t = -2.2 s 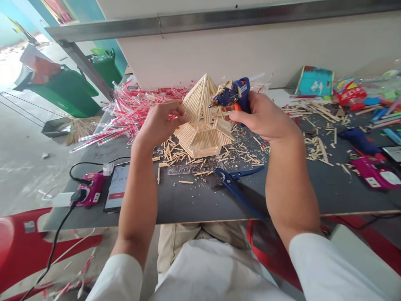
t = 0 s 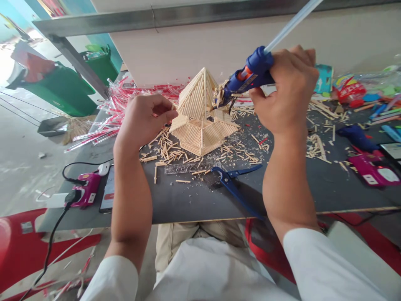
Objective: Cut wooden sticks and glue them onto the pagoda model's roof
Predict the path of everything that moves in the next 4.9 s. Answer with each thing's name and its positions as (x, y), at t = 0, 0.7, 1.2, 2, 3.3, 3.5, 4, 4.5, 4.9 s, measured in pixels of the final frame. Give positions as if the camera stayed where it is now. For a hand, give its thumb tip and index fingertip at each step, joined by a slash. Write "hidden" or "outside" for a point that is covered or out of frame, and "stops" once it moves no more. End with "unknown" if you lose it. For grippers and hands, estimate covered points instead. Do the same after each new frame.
blue hot glue gun: (249, 75) (244, 79) (252, 71) (254, 68) (247, 83) (246, 83) (265, 83) (266, 127) hidden
thin wooden stick: hidden hidden hidden hidden hidden hidden (168, 101) (181, 103) (203, 110)
left hand: (178, 114)/(172, 114) (178, 117)/(176, 116) (178, 117)/(176, 116) (179, 118)/(176, 118) (180, 120)/(176, 120) (180, 120)/(177, 120) (173, 108)/(173, 105) (187, 110)/(185, 97) (202, 118)/(200, 98)
right hand: (247, 90)/(246, 76) (244, 92)/(242, 75) (252, 79)/(250, 71) (261, 77)/(257, 70) (256, 93)/(248, 81) (255, 91)/(248, 82) (260, 98)/(263, 83) (255, 114)/(263, 110) (208, 131)/(201, 99)

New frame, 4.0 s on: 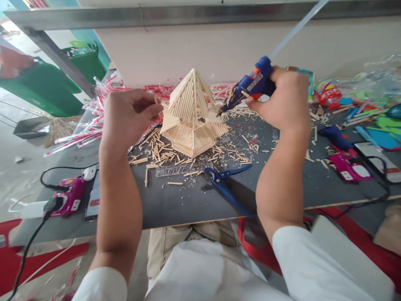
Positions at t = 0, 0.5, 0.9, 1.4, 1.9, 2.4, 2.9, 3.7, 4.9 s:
blue hot glue gun: (252, 85) (255, 128) hidden hidden hidden hidden hidden hidden hidden
thin wooden stick: (157, 102) (169, 104) (192, 111) (190, 116) (200, 110) (199, 108) (198, 110) (197, 112) (197, 107)
left hand: (161, 109)/(161, 106) (176, 112)/(174, 98) (191, 119)/(188, 100) (194, 120)/(192, 103) (188, 116)/(189, 114) (189, 117)/(190, 115) (189, 117)/(190, 118) (189, 119)/(190, 119) (192, 110)/(185, 97)
right hand: (248, 100)/(251, 85) (245, 115)/(252, 112) (197, 133)/(188, 100) (193, 128)/(184, 112) (204, 120)/(195, 102) (204, 117)/(195, 102) (202, 119)/(197, 104) (198, 120)/(192, 108) (198, 112)/(203, 104)

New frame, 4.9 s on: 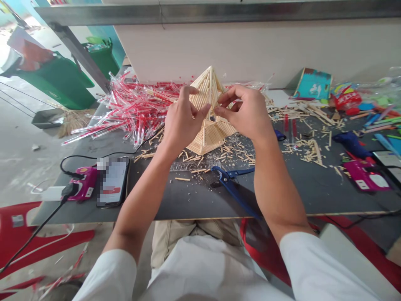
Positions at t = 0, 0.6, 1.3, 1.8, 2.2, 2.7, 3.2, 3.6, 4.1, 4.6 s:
left hand: (208, 107)/(201, 94) (201, 104)/(195, 89) (177, 94)/(171, 83) (204, 109)/(189, 85) (206, 109)/(193, 92) (186, 100)/(175, 92) (180, 94)/(173, 102) (180, 94)/(173, 102) (180, 95)/(176, 105) (185, 106)/(184, 110)
right hand: (213, 110)/(218, 103) (231, 92)/(232, 96) (211, 108)/(220, 103) (210, 108)/(215, 110) (210, 108)/(215, 114) (221, 98)/(220, 101) (196, 167)/(198, 176) (200, 177)/(195, 183) (189, 179)/(190, 179) (193, 182)/(192, 179)

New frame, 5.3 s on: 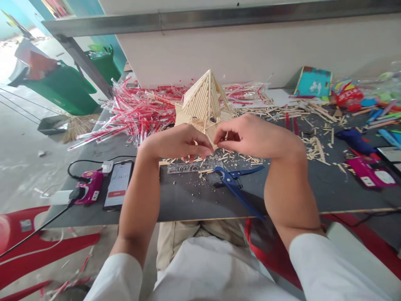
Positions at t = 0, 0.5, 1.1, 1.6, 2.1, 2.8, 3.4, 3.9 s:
wooden stick pagoda model: (206, 111) (206, 111) (206, 111) (206, 111) (206, 111) (203, 111) (193, 116) (191, 115)
short wooden stick: (215, 148) (218, 127) (215, 118) (212, 119) (212, 119) (210, 118) hidden hidden
left hand: (210, 154)/(212, 158) (216, 136)/(212, 147) (215, 125)/(211, 137) (215, 123)/(209, 134) (216, 125)/(210, 133) (213, 125)/(209, 135) (198, 134)/(194, 138) (198, 134)/(193, 136)
right hand: (222, 146)/(218, 147) (220, 129)/(219, 125) (214, 114)/(217, 104) (211, 117)/(212, 111) (208, 113)/(211, 108) (210, 111)/(212, 105) (198, 115)/(202, 117) (197, 114)/(203, 113)

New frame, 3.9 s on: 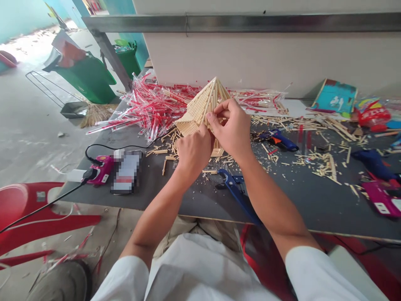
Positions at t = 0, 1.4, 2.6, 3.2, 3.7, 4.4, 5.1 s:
left hand: (208, 134)/(202, 135) (208, 130)/(208, 136) (208, 129)/(209, 135) (210, 164)/(209, 169) (213, 166)/(212, 168) stops
right hand: (209, 115)/(216, 114) (209, 113)/(212, 112) (210, 113)/(217, 116) (231, 158)/(232, 159) (217, 161)/(218, 163) stops

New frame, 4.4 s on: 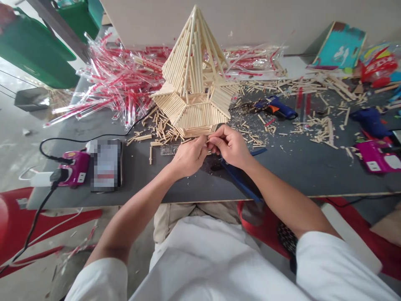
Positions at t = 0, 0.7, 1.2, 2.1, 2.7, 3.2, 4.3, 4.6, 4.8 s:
blue cutting pliers: (238, 173) (238, 173) (238, 173) (238, 173) (238, 173) (238, 173) (238, 173) (235, 166) (240, 163)
short wooden stick: (208, 142) (208, 142) (208, 143) (210, 151) (206, 148) (208, 145) (210, 142) stops
left hand: (206, 145)/(206, 150) (206, 145)/(205, 150) (207, 146)/(206, 150) (212, 148)/(210, 159) (214, 157)/(216, 153) (211, 152)/(212, 144) (206, 146)/(209, 143) stops
right hand: (209, 139)/(212, 140) (209, 140)/(212, 140) (208, 139)/(212, 141) (214, 143)/(213, 144) (213, 162)/(220, 149) (215, 153)/(219, 144) (238, 181)/(238, 154) (236, 178)/(240, 153) (244, 173)/(246, 157)

